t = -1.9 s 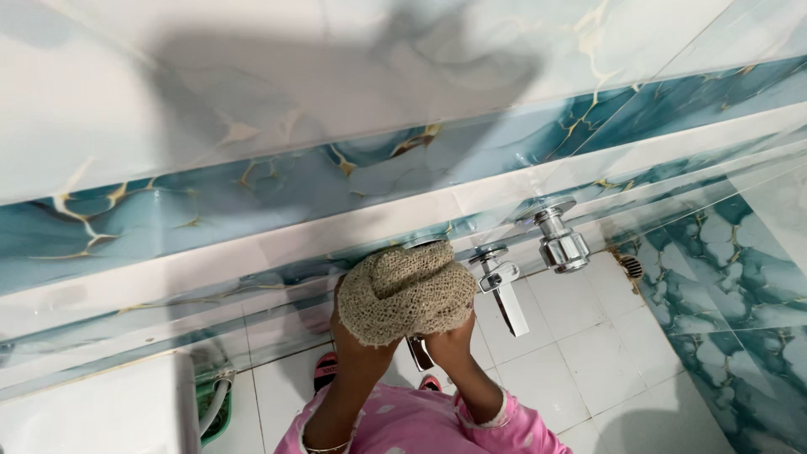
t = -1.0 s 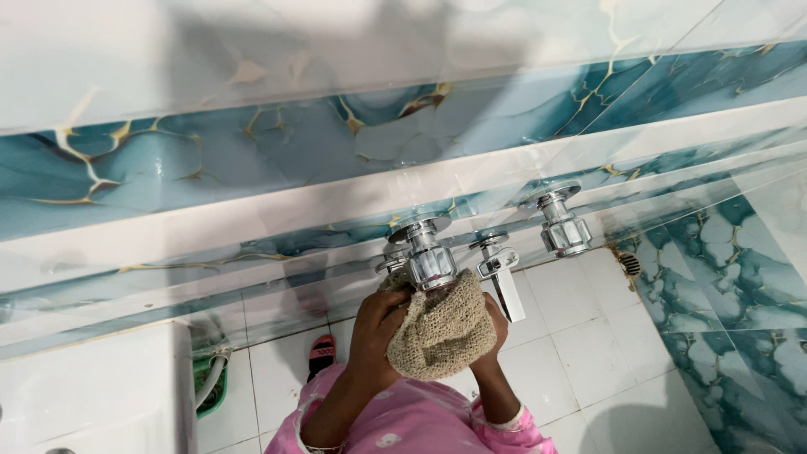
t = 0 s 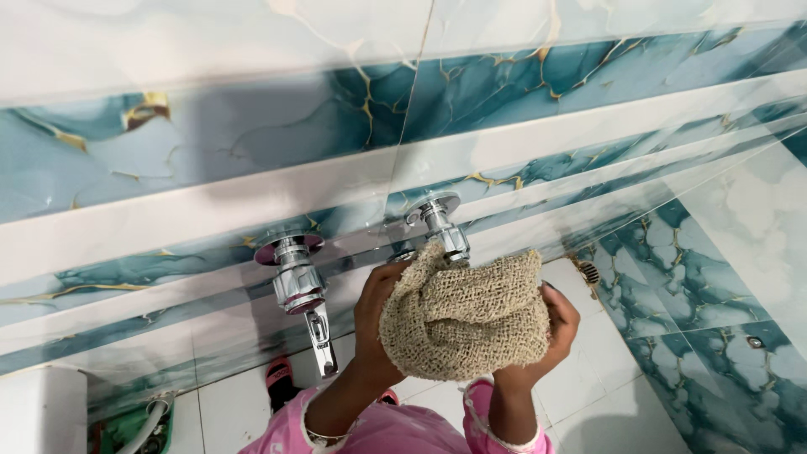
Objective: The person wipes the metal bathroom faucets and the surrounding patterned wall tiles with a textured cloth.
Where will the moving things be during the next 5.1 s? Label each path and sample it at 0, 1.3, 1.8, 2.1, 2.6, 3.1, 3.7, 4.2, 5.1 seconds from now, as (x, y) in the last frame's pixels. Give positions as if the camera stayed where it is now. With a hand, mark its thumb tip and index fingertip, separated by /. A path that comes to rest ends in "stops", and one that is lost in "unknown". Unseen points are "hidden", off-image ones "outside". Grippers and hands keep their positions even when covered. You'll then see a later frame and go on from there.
beige knitted cloth: (464, 315) (438, 248) (438, 248) (437, 248) (431, 254) (439, 248) (443, 237) (437, 238) (453, 236)
left hand: (451, 333)/(414, 272) (439, 273)/(438, 239) (440, 278)/(432, 259) (438, 288)/(428, 263) (426, 282)/(428, 267) (426, 272)/(431, 252) (435, 265)/(423, 243) (431, 273)/(421, 250) (443, 258)/(434, 236)
right hand: (504, 304)/(547, 289) (435, 279)/(456, 254) (439, 273)/(456, 247) (437, 275)/(458, 251) (428, 283)/(450, 253) (432, 286)/(454, 243) (439, 266)/(453, 247) (439, 269)/(446, 260) (494, 265)/(479, 231)

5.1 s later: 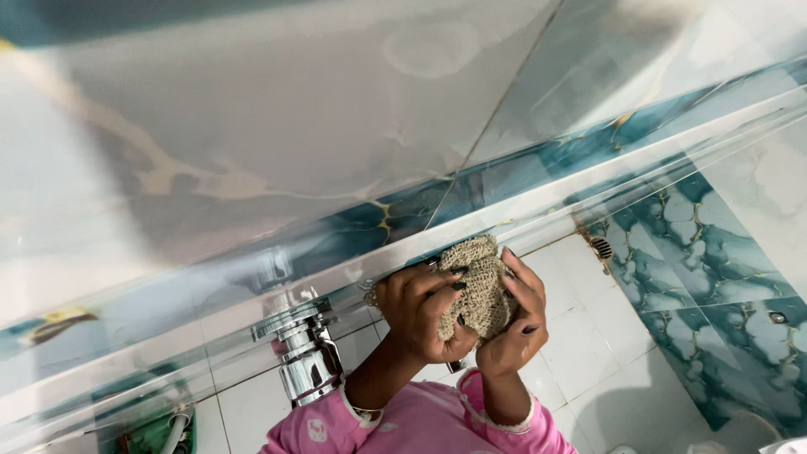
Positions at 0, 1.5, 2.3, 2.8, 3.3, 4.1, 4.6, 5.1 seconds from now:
beige knitted cloth: (474, 288) (465, 289) (461, 286) (458, 295) (464, 283) (463, 268) (472, 269) (471, 270)
left hand: (464, 312)/(453, 291) (496, 306)/(461, 305) (478, 335)/(440, 294) (475, 337)/(443, 300) (472, 298)/(456, 266) (486, 337)/(474, 299) (489, 293)/(485, 262) (493, 292)/(472, 276)
right hand: (526, 325)/(503, 279) (508, 285)/(506, 309) (494, 316)/(486, 280) (488, 311)/(489, 294) (504, 274)/(501, 278) (457, 314)/(500, 277) (461, 275)/(479, 263) (469, 290)/(482, 277)

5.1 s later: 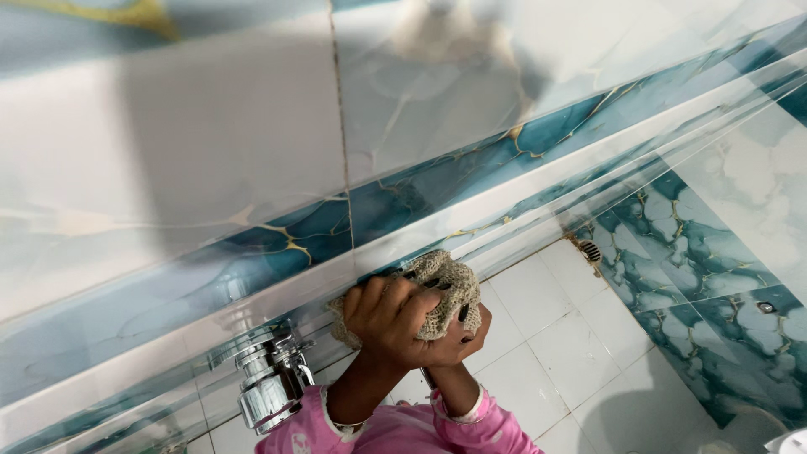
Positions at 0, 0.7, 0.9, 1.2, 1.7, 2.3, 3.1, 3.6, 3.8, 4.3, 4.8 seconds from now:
beige knitted cloth: (441, 290) (444, 285) (444, 281) (441, 278) (468, 350) (424, 334) (430, 334) (421, 338) (422, 340) (427, 343) (423, 336)
left hand: (455, 313)/(435, 299) (451, 330)/(424, 287) (449, 316)/(428, 275) (436, 297)/(436, 272) (454, 393)/(444, 368) (413, 349)/(413, 326) (428, 376)/(424, 343) (416, 341)/(398, 311) (413, 350)/(395, 317) (433, 359)/(417, 325) (425, 352)/(406, 317)
right hand: (445, 309)/(458, 295) (446, 319)/(474, 300) (450, 314)/(470, 292) (457, 306)/(478, 282) (484, 386)/(510, 363) (446, 340)/(450, 322) (445, 347)/(450, 319) (433, 344)/(438, 321) (438, 364)/(439, 320) (435, 356)/(438, 324) (435, 342)/(430, 319)

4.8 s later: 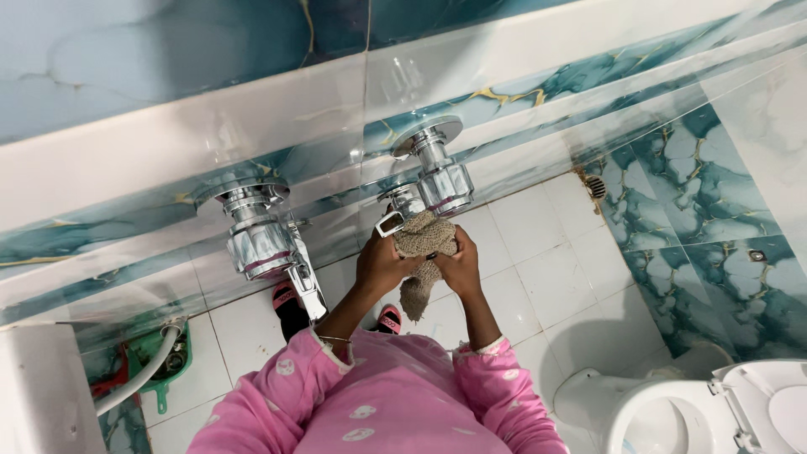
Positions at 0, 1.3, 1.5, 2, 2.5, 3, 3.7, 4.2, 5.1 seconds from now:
beige knitted cloth: (424, 245) (415, 237) (417, 244) (416, 249) (411, 255) (410, 262) (413, 259) (414, 254) (412, 243)
left hand: (425, 258)/(409, 223) (419, 256)/(396, 221) (422, 267)/(396, 227) (417, 268)/(399, 235) (407, 271)/(401, 236) (409, 268)/(403, 225) (414, 274)/(406, 221) (411, 270)/(411, 231) (413, 258)/(405, 232)
right hand: (435, 254)/(433, 230) (428, 251)/(433, 222) (431, 264)/(441, 237) (430, 266)/(437, 235) (425, 273)/(442, 236) (422, 273)/(439, 239) (430, 275)/(449, 234) (429, 266)/(438, 241) (416, 270)/(448, 227)

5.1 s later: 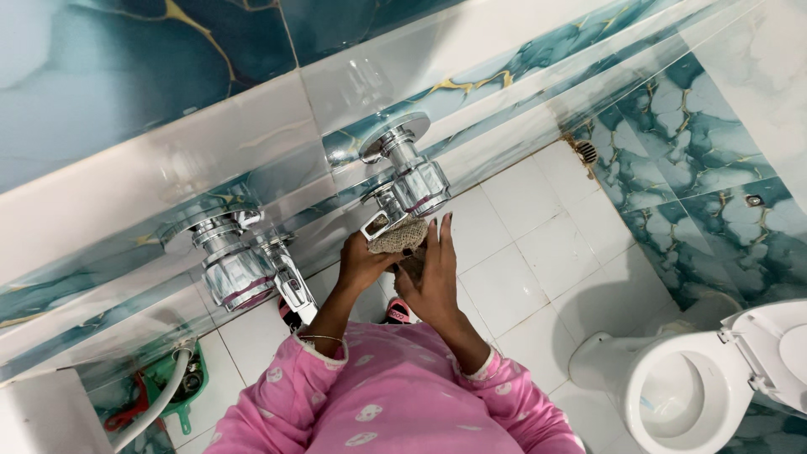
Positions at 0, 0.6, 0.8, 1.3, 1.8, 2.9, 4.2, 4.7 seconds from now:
beige knitted cloth: (400, 240) (394, 239) (393, 243) (398, 236) (405, 243) (389, 253) (386, 247) (380, 260)
left hand: (402, 255)/(391, 229) (401, 258)/(389, 206) (400, 260)/(387, 206) (405, 249)/(390, 200) (400, 230)/(387, 199) (380, 222)/(383, 200) (348, 201)/(394, 205) (341, 208)/(380, 206)
right hand: (404, 268)/(431, 221) (394, 259)/(416, 215) (395, 257)/(413, 226) (394, 247)/(419, 225) (387, 252)/(416, 214) (370, 265)/(403, 211) (373, 255)/(389, 212) (372, 258)/(391, 213)

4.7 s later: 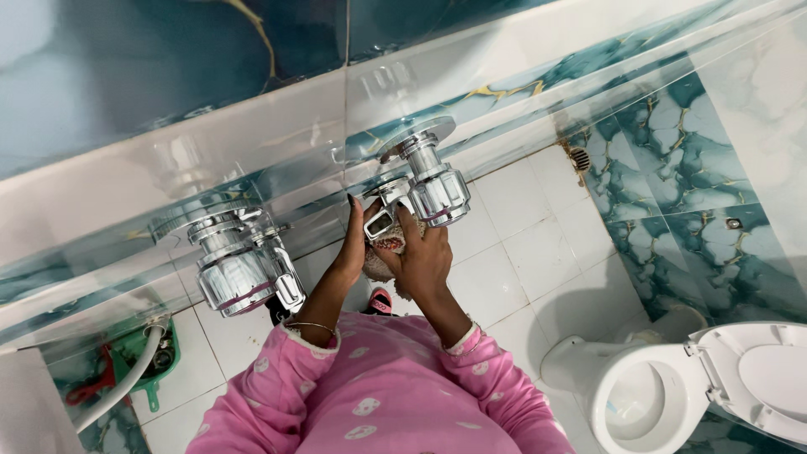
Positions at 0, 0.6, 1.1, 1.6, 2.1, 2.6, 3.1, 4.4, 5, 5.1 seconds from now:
beige knitted cloth: (385, 255) (386, 261) (387, 259) (381, 260) (380, 263) (386, 264) (405, 251) (397, 252) stops
left hand: (350, 199)/(387, 200) (354, 205)/(379, 203) (365, 199)/(383, 194) (362, 200)/(391, 197) (359, 209)/(380, 201) (366, 202)/(383, 194) (389, 197)/(402, 192) (372, 203)/(387, 196) (371, 201)/(407, 198) (371, 204)/(404, 203)
right hand: (377, 252)/(400, 209) (375, 246)/(406, 198) (383, 236)/(417, 201) (376, 250)/(410, 204) (373, 248)/(401, 198) (381, 237)/(404, 213) (412, 252)/(426, 223) (408, 217)/(419, 196) (386, 219)/(421, 186) (388, 217)/(413, 195)

